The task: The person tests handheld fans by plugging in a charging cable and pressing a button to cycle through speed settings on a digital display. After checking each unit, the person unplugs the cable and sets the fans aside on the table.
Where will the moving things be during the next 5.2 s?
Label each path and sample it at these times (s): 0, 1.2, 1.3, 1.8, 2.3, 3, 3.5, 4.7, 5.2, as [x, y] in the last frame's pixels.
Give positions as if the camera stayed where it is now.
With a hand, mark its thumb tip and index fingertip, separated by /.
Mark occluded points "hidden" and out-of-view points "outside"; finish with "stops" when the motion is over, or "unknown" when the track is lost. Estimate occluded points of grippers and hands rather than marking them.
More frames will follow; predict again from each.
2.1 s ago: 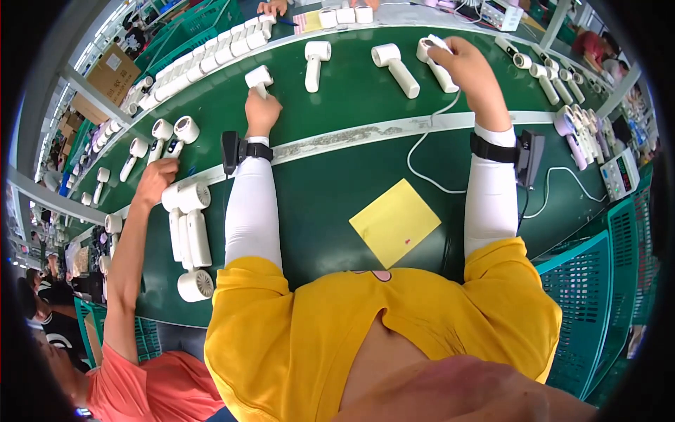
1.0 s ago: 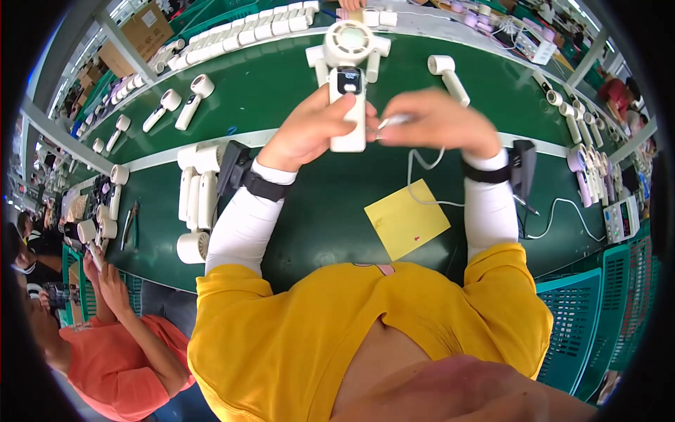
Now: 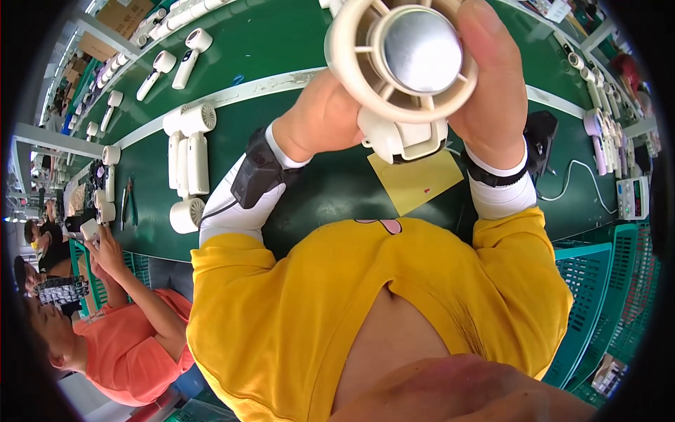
white charging cable: [451, 151] [346, 47] [342, 46] [394, 87] [446, 139] [435, 126] [444, 104] [445, 105] [401, 122]
white handheld fan: [403, 90] [120, 327] [132, 335] [355, 53] [357, 47] [348, 26] [97, 190] outside [241, 10]
white handheld fan: outside outside outside outside outside outside outside [485, 8] outside
right hand: outside [346, 54]/[352, 45] [351, 58]/[357, 53] [402, 69]/[404, 85] [411, 89]/[428, 102] [390, 52]/[398, 78] [462, 4]/[450, 16] [493, 14]/[489, 22] [422, 11]/[377, 33]

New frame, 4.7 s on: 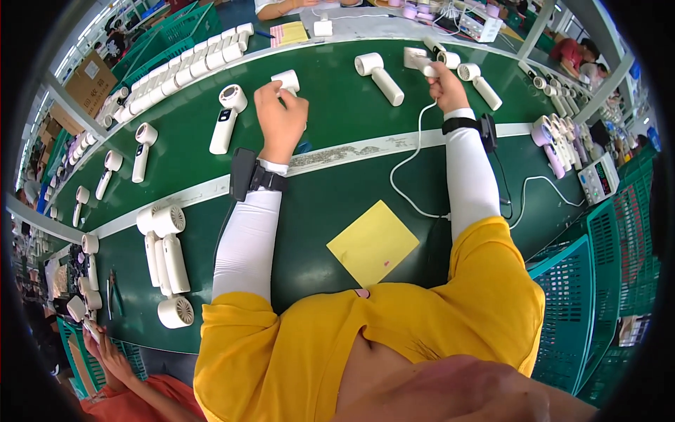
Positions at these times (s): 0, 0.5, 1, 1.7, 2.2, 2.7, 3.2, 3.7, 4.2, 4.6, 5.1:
white charging cable: [399, 169] [352, 222] [376, 274] [384, 234] [388, 239] [380, 246] [373, 252] [355, 223] [392, 247] [404, 248] [384, 248]
white handheld fan: [285, 89] [197, 152] stops
white handheld fan: [421, 62] [268, 78] [283, 125] [345, 176] [354, 183] [358, 179] [396, 154] [379, 167] [356, 159] [338, 151] [344, 179]
left hand: [294, 93]/[278, 85] [257, 61]/[277, 38] [226, 95]/[324, 68] [361, 171]/[352, 117] [365, 179]/[357, 129] [316, 152]/[360, 136] [357, 172]/[370, 150] [347, 164]/[303, 85] [345, 193]/[332, 89] [333, 192]/[304, 88] [341, 205]/[298, 90]
right hand: [430, 66]/[427, 75] [356, 111]/[318, 142] [404, 205]/[347, 202] [390, 142]/[365, 69] [385, 162]/[375, 79] [387, 99]/[343, 110] [379, 140]/[363, 97] [400, 110]/[371, 80] [359, 176]/[389, 87] [360, 202]/[374, 113] [381, 155]/[367, 80]

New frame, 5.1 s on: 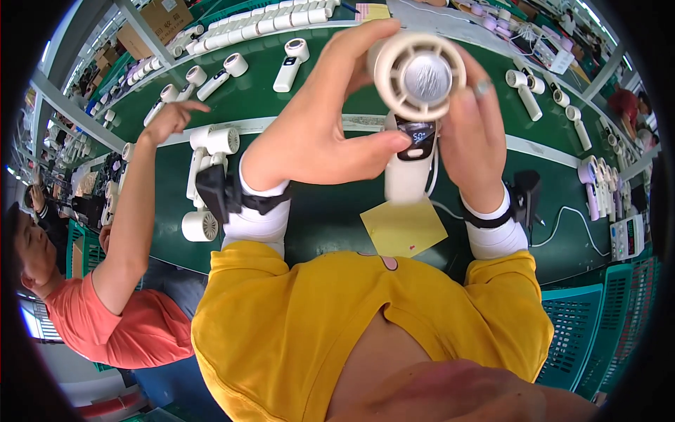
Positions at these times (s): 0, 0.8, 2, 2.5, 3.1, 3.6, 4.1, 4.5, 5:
white charging cable: [433, 185] [428, 216] [389, 193] [367, 210] [411, 163] [400, 156] [401, 158] [392, 160] [396, 164]
white handheld fan: [416, 114] [391, 92] [146, 211] stops
white handheld fan: [291, 64] [291, 64] [291, 64] [291, 64] [341, 57] [304, 41] [324, 68] [364, 90] [378, 96]
left hand: [407, 136]/[400, 32] [354, 76]/[338, 53] [142, 215]/[139, 243] [264, 104]/[257, 106] [346, 65]/[328, 69] [336, 50]/[330, 45] [359, 99]/[355, 67] [377, 135]/[376, 99] [389, 140]/[383, 108]
right hand: [450, 101]/[449, 47] [438, 87]/[411, 78] [457, 53]/[434, 70] [391, 167]/[382, 162] [356, 227]/[368, 218] [353, 219]/[360, 210] [446, 27]/[417, 18] [429, 30]/[396, 13] [437, 44]/[417, 15]

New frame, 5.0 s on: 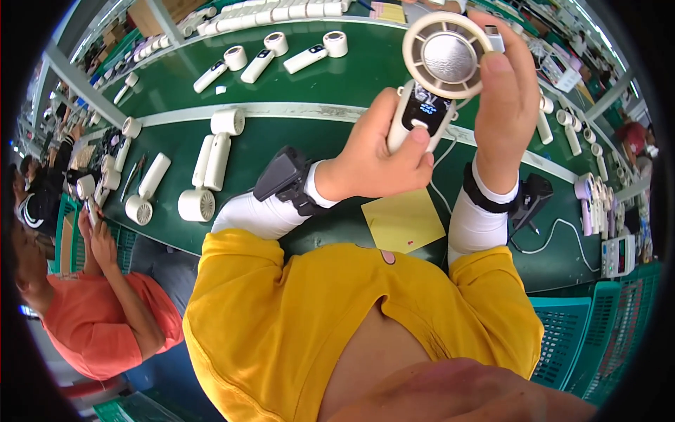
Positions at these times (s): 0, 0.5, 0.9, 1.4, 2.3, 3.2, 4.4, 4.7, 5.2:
white charging cable: [439, 169] [436, 172] [430, 200] [439, 168] [404, 166] [386, 202] [395, 161] [427, 153] [422, 156]
white handheld fan: [432, 93] [452, 84] [455, 94] [168, 330] [246, 58] [363, 50] [380, 53] [397, 31] [377, 7]
left hand: [428, 142]/[425, 108] [416, 134]/[398, 93] [436, 159]/[432, 86] [247, 383]/[179, 334] [339, 40]/[352, 36] [426, 87]/[400, 77] [373, 77]/[407, 66] [372, 50]/[418, 45] [383, 65]/outside
right hand: [503, 53]/[479, 19] [502, 52]/[468, 30] [528, 62]/[501, 34] [578, 90]/[533, 37] [485, 59]/[462, 69] [494, 68]/[465, 91] [449, 92]/[443, 101] [442, 101]/[440, 115] [419, 79]/[420, 104]

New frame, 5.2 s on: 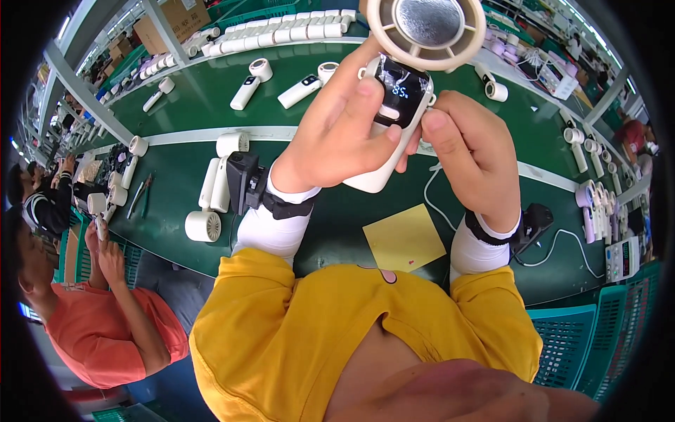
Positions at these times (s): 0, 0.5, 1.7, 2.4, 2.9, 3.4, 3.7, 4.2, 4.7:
white charging cable: [428, 188] [439, 189] [452, 180] [459, 173] [450, 167] [432, 200] [428, 201] [423, 194] [436, 157]
white handheld fan: [404, 84] [424, 77] [363, 100] [410, 91] [433, 97] stops
white handheld fan: [308, 84] [308, 84] [308, 84] [308, 84] [360, 86] [384, 87] [378, 79] [379, 77] [410, 89]
left hand: [396, 107]/[398, 37] [402, 120]/[390, 36] [414, 105]/[413, 99] [431, 106]/[419, 97] [355, 101]/[347, 98] [379, 97]/[377, 96] [376, 83]/[368, 75] [388, 82]/[386, 65] [414, 127]/[413, 92]
right hand: [427, 119]/[427, 139] [430, 107]/[425, 124] [613, 159]/[605, 132] [626, 168]/[620, 141] [617, 162]/[594, 145] [582, 200]/[555, 198] [560, 280]/[532, 267] [545, 235]/[524, 229] [523, 74]/[489, 52]

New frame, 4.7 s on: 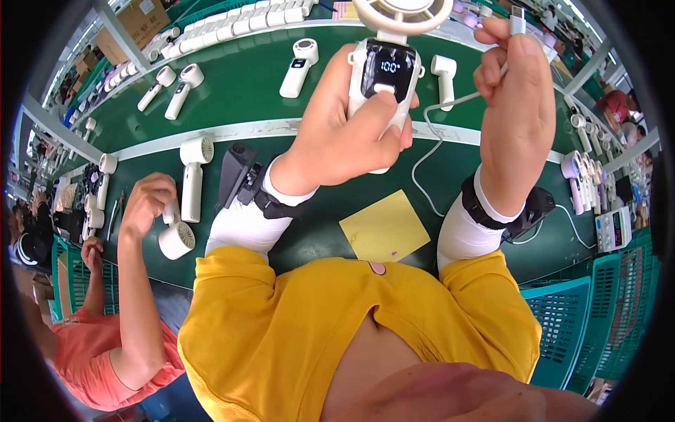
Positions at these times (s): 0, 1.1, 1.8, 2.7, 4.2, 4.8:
white charging cable: [427, 153] [428, 164] [465, 162] [386, 81] [406, 174] [433, 167]
white handheld fan: [388, 69] [467, 87] [440, 87] [138, 103] [349, 38] [324, 48]
left hand: [397, 116]/[393, 71] [419, 132]/[401, 95] [385, 125]/[408, 76] [129, 122]/[198, 64] [369, 107]/[336, 11] [333, 89]/[305, 2]
right hand: [537, 48]/[490, 19] [541, 58]/[500, 18] [499, 62]/[482, 12] [398, 96]/[390, 92] [404, 91]/[403, 109] [527, 77]/[497, 80]

